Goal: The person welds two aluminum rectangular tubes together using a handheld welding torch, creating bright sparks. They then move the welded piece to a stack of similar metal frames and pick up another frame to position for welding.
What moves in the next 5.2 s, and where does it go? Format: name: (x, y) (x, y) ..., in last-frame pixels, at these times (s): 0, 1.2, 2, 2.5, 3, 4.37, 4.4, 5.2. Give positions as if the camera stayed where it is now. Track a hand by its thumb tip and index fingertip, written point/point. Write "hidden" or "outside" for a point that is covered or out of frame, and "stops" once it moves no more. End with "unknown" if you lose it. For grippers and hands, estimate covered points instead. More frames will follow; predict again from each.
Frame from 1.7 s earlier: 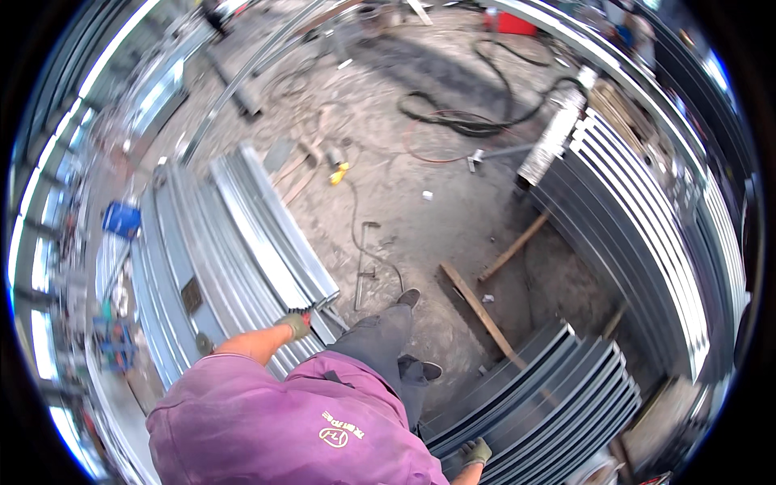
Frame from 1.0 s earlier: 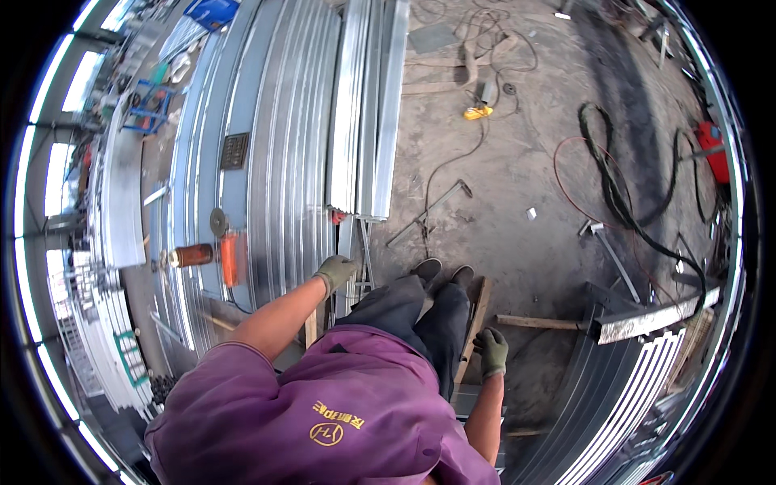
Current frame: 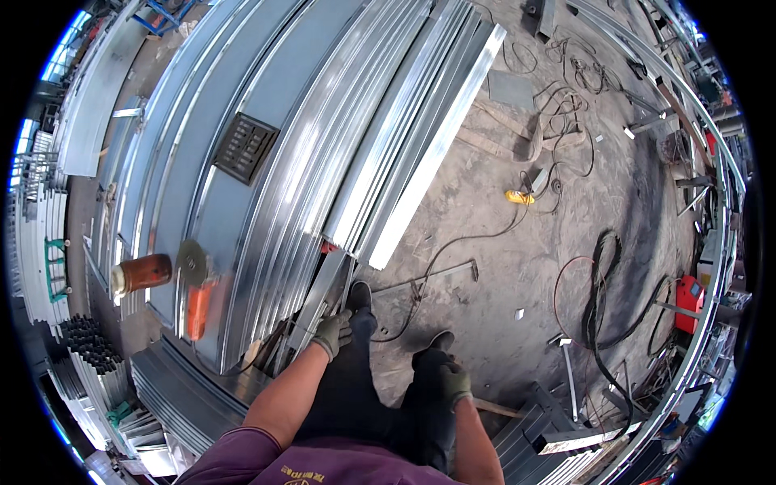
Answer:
long galvanized rectangular tube: (439, 145) (418, 190) (423, 189) (427, 194) (435, 194) (465, 190) (467, 186) (499, 174)
long galvanized rectangular tube: hidden hidden hidden hidden (423, 195) (446, 191) (449, 188) (479, 167)
left hand: (347, 311)/(349, 315) (373, 267)/(369, 265) (379, 275)/(373, 272) (384, 275)/(382, 275) (390, 281)/(391, 282) (406, 291)/(419, 298) (406, 291)/(419, 297) (462, 289)/(444, 296)
right hand: (443, 366)/(446, 361) (420, 324)/(415, 325) (419, 322)/(412, 323) (420, 326)/(413, 329) (417, 326)/(411, 329) (430, 263)/(427, 265) (429, 263)/(427, 265) (457, 291)/(469, 304)

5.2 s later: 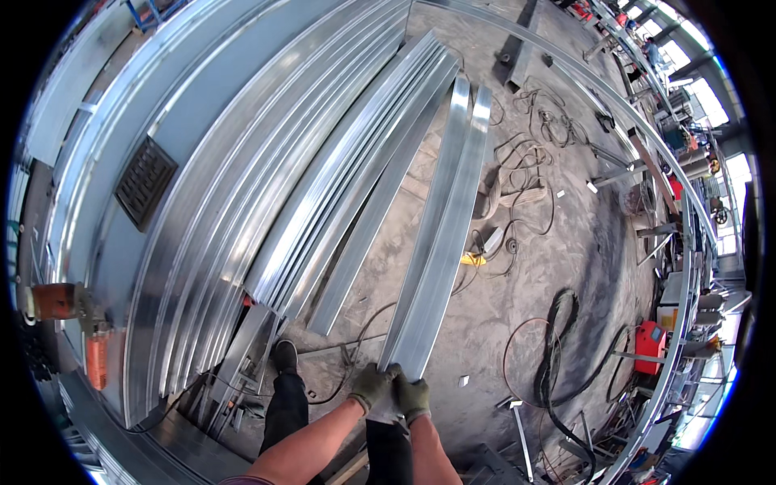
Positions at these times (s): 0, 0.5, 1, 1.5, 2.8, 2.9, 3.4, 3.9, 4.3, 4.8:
long galvanized rectangular tube: (451, 236) (480, 286) (512, 310) (534, 324) (676, 326) (668, 326) (663, 302) (675, 311) (682, 312) (689, 305)
long galvanized rectangular tube: (429, 228) (467, 284) (502, 308) (538, 325) (655, 319) (650, 320) (666, 304) (663, 310) (674, 312) (684, 306)
left hand: (400, 366)/(380, 370) (451, 419)/(453, 432) (492, 429)/(481, 439) (494, 278)/(493, 300) (678, 277)/(679, 292) (669, 274)/(670, 289) (656, 316)/(660, 328) (667, 325)/(670, 339) (670, 335)/(671, 345) (687, 330)/(682, 336)
right hand: (394, 369)/(408, 380) (444, 469)/(472, 470) (489, 480)/(499, 468) outside (645, 417)/(642, 418) (637, 422)/(636, 422) (637, 430)/(636, 428) (662, 395)/(656, 392) (676, 362)/(670, 358) (682, 353)/(676, 352)

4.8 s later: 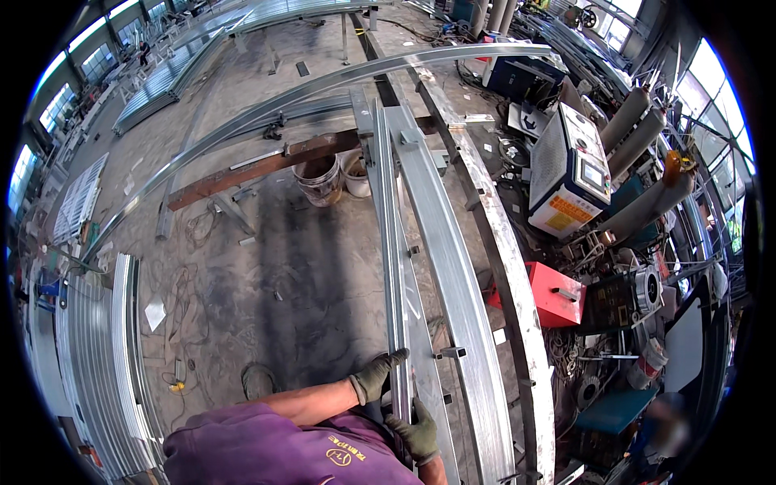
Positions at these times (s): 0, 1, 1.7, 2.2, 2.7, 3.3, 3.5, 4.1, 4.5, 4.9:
long galvanized rectangular tube: (393, 285) (386, 276) (382, 271) (385, 272) (392, 291) (383, 295) (385, 293) (379, 281) (384, 283) (390, 290)
long galvanized rectangular tube: (401, 285) (414, 267) (418, 260) (415, 261) (419, 281) stops
left hand: (403, 349)/(410, 362) (411, 348)/(411, 355) (409, 349)/(411, 360) (414, 350)/(414, 359) (424, 361)/(424, 368) (404, 365)/(401, 361) (406, 369)/(398, 366) (411, 366)/(395, 366) (414, 368)/(397, 377) (419, 362)/(403, 375)
right hand: (387, 418)/(412, 399) (437, 406)/(440, 389) (433, 397)/(439, 386) (434, 399)/(444, 389) (413, 442)/(424, 433) (422, 446)/(427, 442) (422, 444)/(424, 435) (416, 425)/(427, 414) (419, 435)/(432, 422) (418, 440)/(434, 424)

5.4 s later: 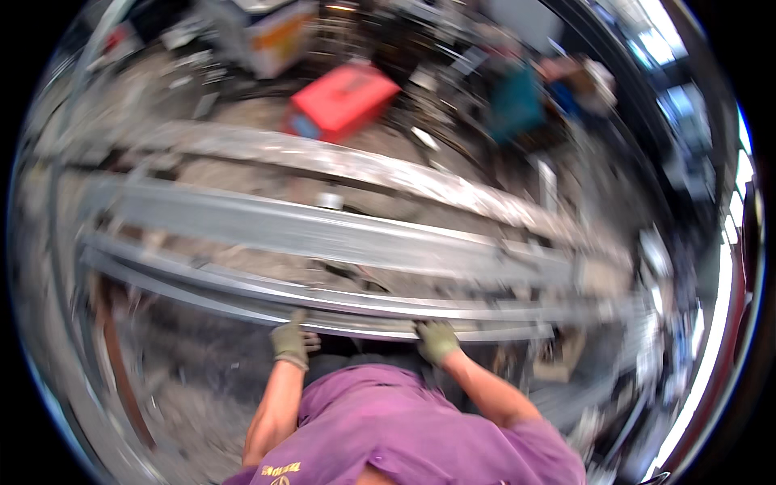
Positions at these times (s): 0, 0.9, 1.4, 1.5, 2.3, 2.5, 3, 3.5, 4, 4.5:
long galvanized rectangular tube: (285, 319) (371, 316) (414, 315) (412, 316) (420, 321) (427, 324) (464, 319) (482, 327) (481, 327) (472, 320)
long galvanized rectangular tube: (291, 293) (368, 292) (404, 287) (404, 290) (407, 299) (414, 299) (427, 294) (428, 298) (437, 300) (454, 306)
short metal tube offcut: hidden hidden hidden hidden hidden hidden hidden hidden (520, 348) (542, 329)
left hand: (300, 311)/(305, 326) (284, 310)/(270, 316) (423, 306)/(426, 289) (419, 307)/(420, 294) (405, 312)/(407, 298) (419, 311)/(424, 294) (478, 306)/(480, 291) (480, 308)/(484, 300) (481, 308)/(484, 300) (491, 311)/(488, 300)
right hand: (421, 339)/(418, 330) (437, 321)/(435, 319) (444, 318)/(442, 316) (445, 321)/(443, 319) (448, 330)/(446, 327) (450, 331)/(448, 325) (537, 339)/(535, 337) (504, 340)/(514, 338) (526, 351)/(522, 349) (549, 336)/(545, 331)

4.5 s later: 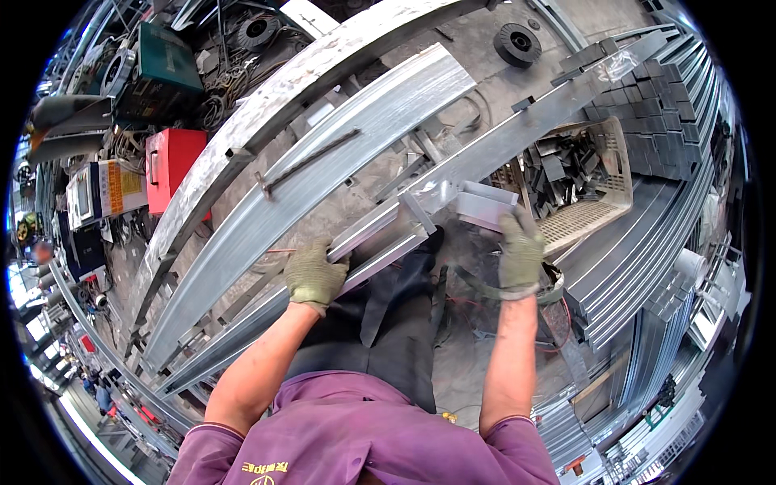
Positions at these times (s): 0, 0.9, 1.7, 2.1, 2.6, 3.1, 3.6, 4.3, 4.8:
long galvanized rectangular tube: (281, 313) (280, 320) (288, 325) (297, 319) (295, 318) (285, 316) (280, 328) (292, 321) (286, 300)
short metal tube offcut: (485, 206) (415, 210) (417, 212) (415, 214) (411, 214) (411, 212) (417, 214) (424, 224) (407, 220)
left hand: (346, 254)/(329, 243) (349, 257)/(340, 245) (376, 286)/(370, 254) (376, 275)/(372, 253) (381, 273)/(373, 250) (367, 244)/(359, 227) (368, 246)/(363, 228) (375, 255)/(368, 230) (361, 263)/(359, 231)
right hand: (506, 213)/(502, 201) (415, 220)/(419, 207) (426, 216)/(420, 208) (415, 219)/(418, 208) (413, 221)/(416, 209) (414, 219)/(416, 207) (408, 223)/(421, 207) (415, 230)/(426, 212) (400, 239)/(414, 213)

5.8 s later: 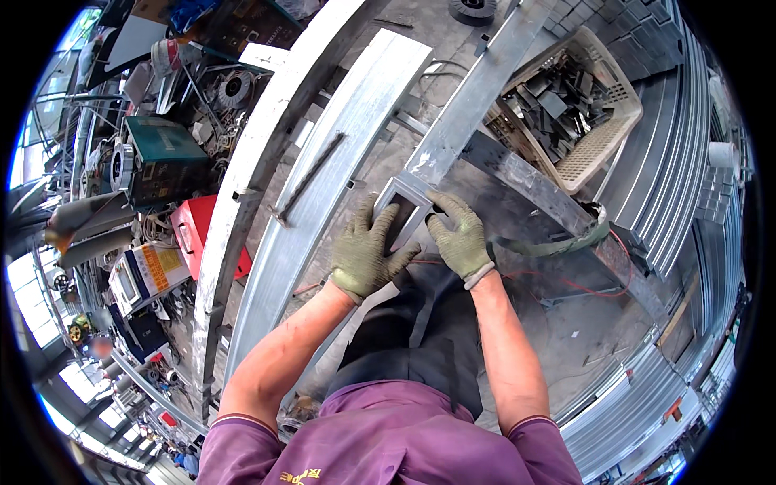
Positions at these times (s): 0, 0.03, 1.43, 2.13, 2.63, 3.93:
long galvanized rectangular tube: (339, 321) (339, 323) (323, 335) (311, 334) (346, 337) (347, 317)
long galvanized rectangular tube: (318, 297) (320, 300) (317, 318) (327, 308) stops
short metal tube offcut: (415, 194) (417, 194) (429, 196) (432, 195) (431, 190) (428, 196)
left hand: (414, 252)/(396, 207) (415, 251)/(398, 206) (418, 235)/(407, 202) (385, 287)/(370, 255) (377, 328)/(365, 305) (432, 242)/(421, 216)
right hand: (431, 220)/(431, 196) (432, 221)/(431, 197) (430, 211)/(440, 200) (447, 228)/(452, 210) (432, 200)/(433, 186) (453, 222)/(439, 198)

